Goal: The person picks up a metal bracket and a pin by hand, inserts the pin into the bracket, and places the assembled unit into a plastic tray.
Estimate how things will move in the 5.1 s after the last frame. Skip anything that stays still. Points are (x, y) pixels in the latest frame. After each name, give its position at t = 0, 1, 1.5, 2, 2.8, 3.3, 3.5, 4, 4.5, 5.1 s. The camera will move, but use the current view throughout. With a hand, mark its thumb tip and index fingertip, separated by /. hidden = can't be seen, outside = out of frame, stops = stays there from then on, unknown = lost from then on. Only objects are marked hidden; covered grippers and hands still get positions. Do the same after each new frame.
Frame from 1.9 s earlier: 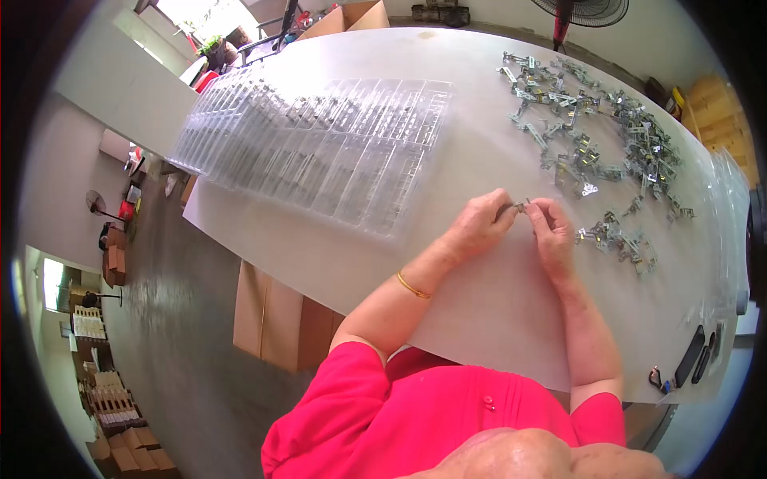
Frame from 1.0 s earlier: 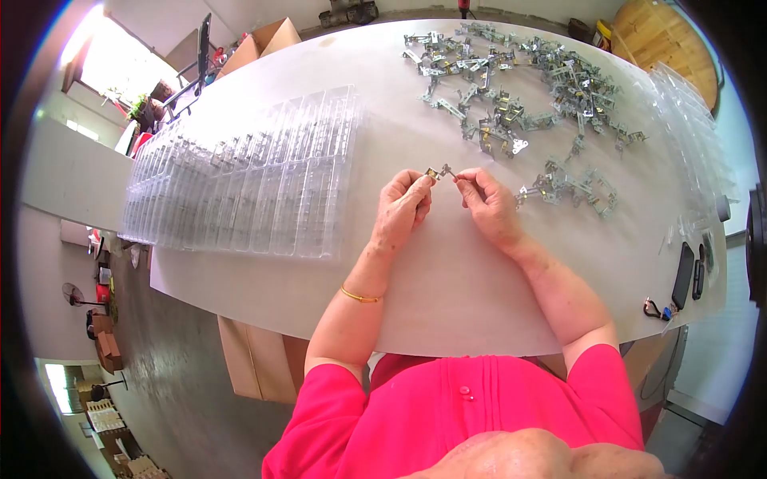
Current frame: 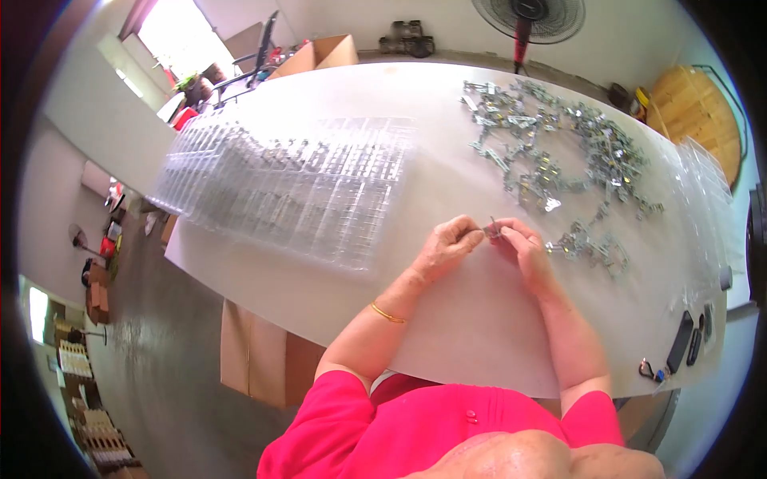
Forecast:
metal bracket: (490, 231) (474, 233) (482, 222) (469, 221) (476, 223) (480, 230) (484, 232) (482, 229) (477, 223) (482, 231)
left hand: (480, 234)/(476, 239) (470, 215)/(480, 237) (476, 223)/(485, 207) (467, 215)/(478, 225) (471, 219)/(473, 231) (476, 225)/(475, 235) (482, 232)/(478, 238) (481, 229)/(482, 242) (469, 218)/(476, 233) (479, 232)/(477, 241)
right hand: (505, 230)/(490, 226) (497, 236)/(497, 234) (509, 224)/(503, 223) (493, 233)/(489, 231) (490, 236)/(493, 225) (491, 236)/(491, 225) (492, 233)/(490, 227) (506, 225)/(506, 226) (493, 231)/(491, 234) (498, 227)/(488, 226)

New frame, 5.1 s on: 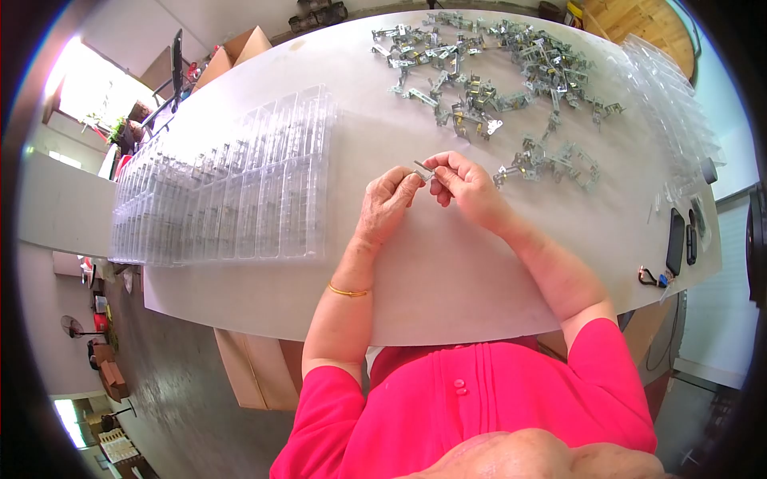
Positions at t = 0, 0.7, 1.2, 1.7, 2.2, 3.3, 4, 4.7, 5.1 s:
metal bracket: (421, 176) (417, 178) (432, 175) (417, 153) (423, 156) (436, 179) (416, 154) (223, 198) (230, 210)
thin metal pin: (421, 165) (429, 161) (441, 146) (426, 163) (428, 166) (435, 147) (450, 134) (428, 166) (428, 169)
left hand: (417, 177)/(419, 187) (422, 178)/(416, 181) (424, 186)/(434, 183) (417, 175)/(414, 154) (426, 182)/(420, 156) (429, 190)/(440, 184) (415, 169)/(405, 164) (224, 209)/(221, 213) (232, 215)/(228, 220)
right hand: (436, 167)/(426, 169) (433, 164)/(429, 169) (449, 149)/(442, 153) (438, 170)/(437, 168) (440, 171)/(441, 169) (444, 154)/(440, 156) (454, 143)/(449, 143) (434, 170)/(434, 174) (434, 172)/(435, 176)

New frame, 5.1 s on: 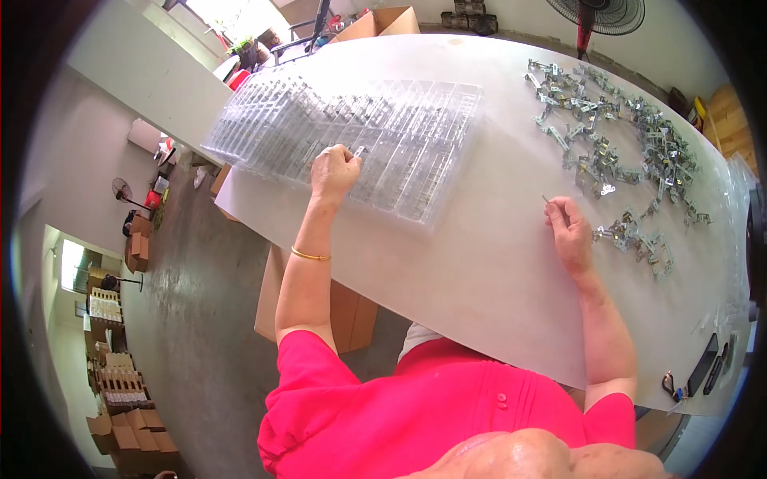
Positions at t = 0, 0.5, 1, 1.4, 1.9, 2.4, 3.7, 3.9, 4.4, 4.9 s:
thin metal pin: (545, 200) (545, 200) (533, 208) (539, 229) (530, 224) (521, 219) (522, 225) (517, 225) stops
metal bracket: hidden hidden hidden hidden hidden (606, 182) (594, 185) (600, 165) (585, 191) (598, 184)
tangled clump of metal brackets: (597, 165) (597, 165) (597, 165) (597, 165) (604, 155) (606, 182) (602, 190) stops
left hand: (357, 159)/(350, 162) (360, 162)/(353, 164) (440, 148)/(430, 144) (588, 189)/(583, 183) (611, 195)/(599, 187) (598, 167)/(587, 179) (578, 170)/(573, 185) (572, 161)/(568, 178) (572, 180)/(564, 190) (583, 174)/(573, 184)
right hand: (549, 205)/(548, 208) (549, 206)/(547, 208) (542, 216)/(542, 212) (534, 226)/(532, 222) (535, 232)/(532, 227) (530, 226)/(531, 226) (530, 230)/(529, 228) (528, 230)/(528, 228) (524, 231)/(529, 232) (523, 232)/(526, 232)

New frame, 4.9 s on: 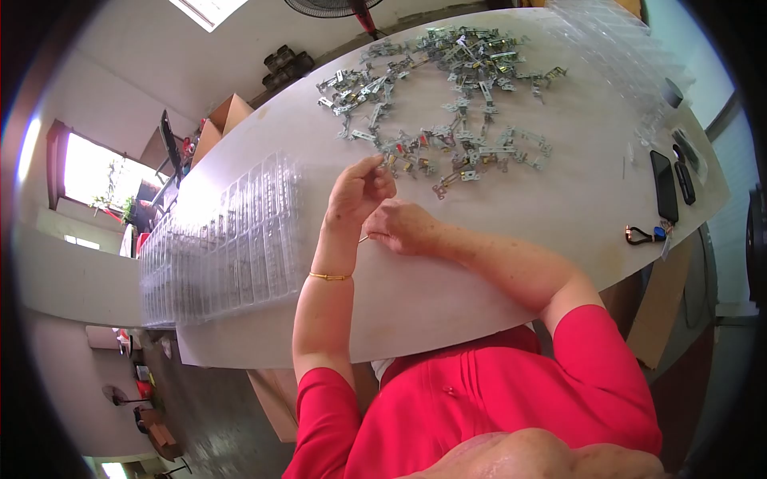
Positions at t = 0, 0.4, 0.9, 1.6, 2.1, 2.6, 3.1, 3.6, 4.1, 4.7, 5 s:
thin metal pin: (363, 239) (363, 239) (365, 245) (375, 236) (384, 236) (379, 229) (376, 239) (398, 200) (393, 209) stops
metal bracket: (393, 152) (360, 171) (354, 206) (360, 217) (359, 219) (359, 219) (364, 220) (376, 201) (382, 212) (385, 221) (392, 226)
left hand: (380, 155)/(376, 171) (342, 180)/(347, 193) (339, 212)/(347, 223) (348, 222)/(356, 232) (349, 223)/(358, 234) (352, 227)/(358, 242) (344, 218)/(336, 223) (377, 205)/(376, 208) (377, 215)/(388, 224) (388, 224)/(385, 227) (394, 230)/(389, 230)
right hand: (375, 238)/(377, 235) (375, 237)/(378, 236) (380, 241)/(378, 240) (381, 240)/(384, 242) (384, 228)/(387, 233) (383, 230)/(385, 233) (384, 239)/(388, 240) (404, 208)/(402, 211) (401, 214)/(401, 216) stops

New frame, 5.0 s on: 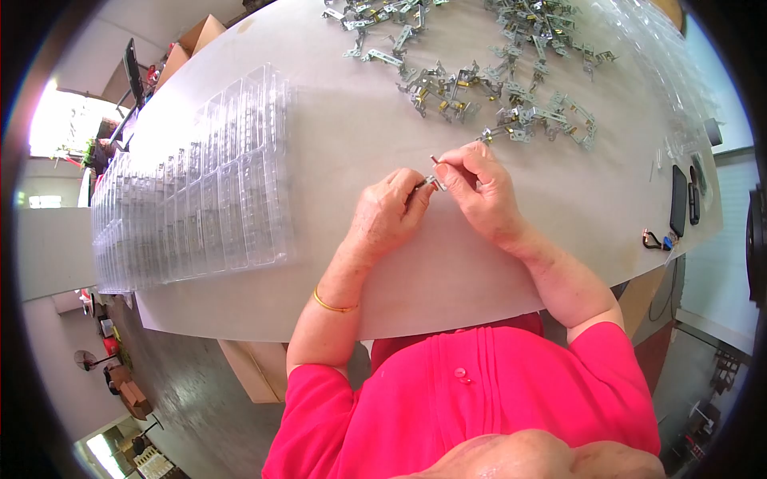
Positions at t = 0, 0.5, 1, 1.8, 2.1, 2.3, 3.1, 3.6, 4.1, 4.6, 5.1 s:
thin metal pin: (434, 159) (434, 159) (434, 162) (440, 169) (459, 149) (441, 176) (451, 153) (446, 153) (433, 163) (429, 166) (452, 151)
metal bracket: (430, 182) (411, 159) (414, 163) (433, 189) (433, 183) (425, 175) (420, 176) (406, 166) (412, 169) (425, 175) (435, 180)
left hand: (426, 185)/(419, 184) (398, 159)/(409, 173) (402, 166)/(406, 176) (420, 186)/(417, 193) (423, 187)/(423, 196) (411, 173)/(416, 188) (421, 184)/(426, 150) (401, 165)/(411, 156) (405, 164)/(419, 168) (419, 177)/(421, 173) (429, 183)/(432, 182)
right hand: (444, 169)/(442, 164) (443, 169)/(444, 172) (441, 171)/(442, 171) (447, 173)/(440, 180) (460, 161)/(458, 166) (449, 183)/(452, 180) (459, 157)/(450, 161) (452, 161)/(447, 165) (446, 172)/(440, 170) (443, 179)/(439, 170) (456, 165)/(454, 164)

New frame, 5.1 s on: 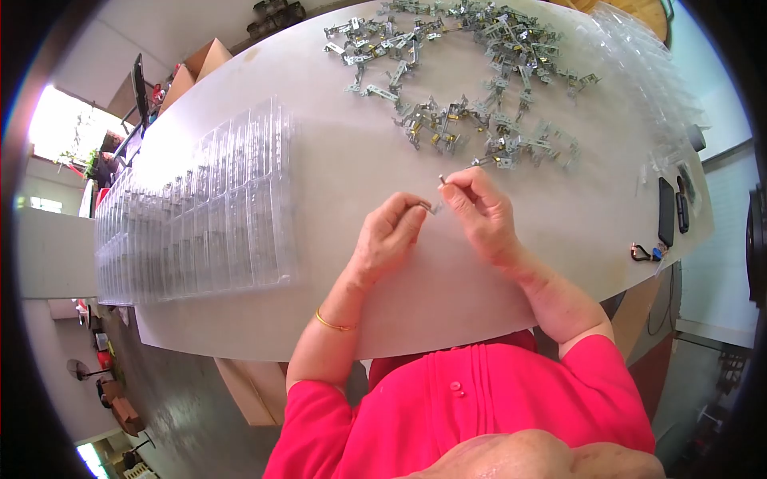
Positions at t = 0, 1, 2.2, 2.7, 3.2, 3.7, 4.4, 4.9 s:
thin metal pin: (442, 180) (423, 195) (398, 176) (413, 155) (401, 175) (392, 191) (415, 160) (424, 154)
metal bracket: (427, 207) (414, 201) (394, 203) (409, 190) (387, 168) (389, 169) (402, 180) (413, 184)
left hand: (421, 210)/(425, 209) (405, 200)/(414, 200) (405, 202)/(388, 193) (402, 206)/(406, 175) (391, 194)/(387, 160) (397, 197)/(382, 160) (395, 202)/(396, 171) (404, 205)/(396, 177)
right hand: (446, 193)/(445, 192) (434, 200)/(436, 200) (404, 179)/(400, 184) (422, 160)/(415, 164) (413, 181)/(412, 177) (409, 192)/(409, 188) (423, 167)/(418, 162) (429, 161)/(421, 160)

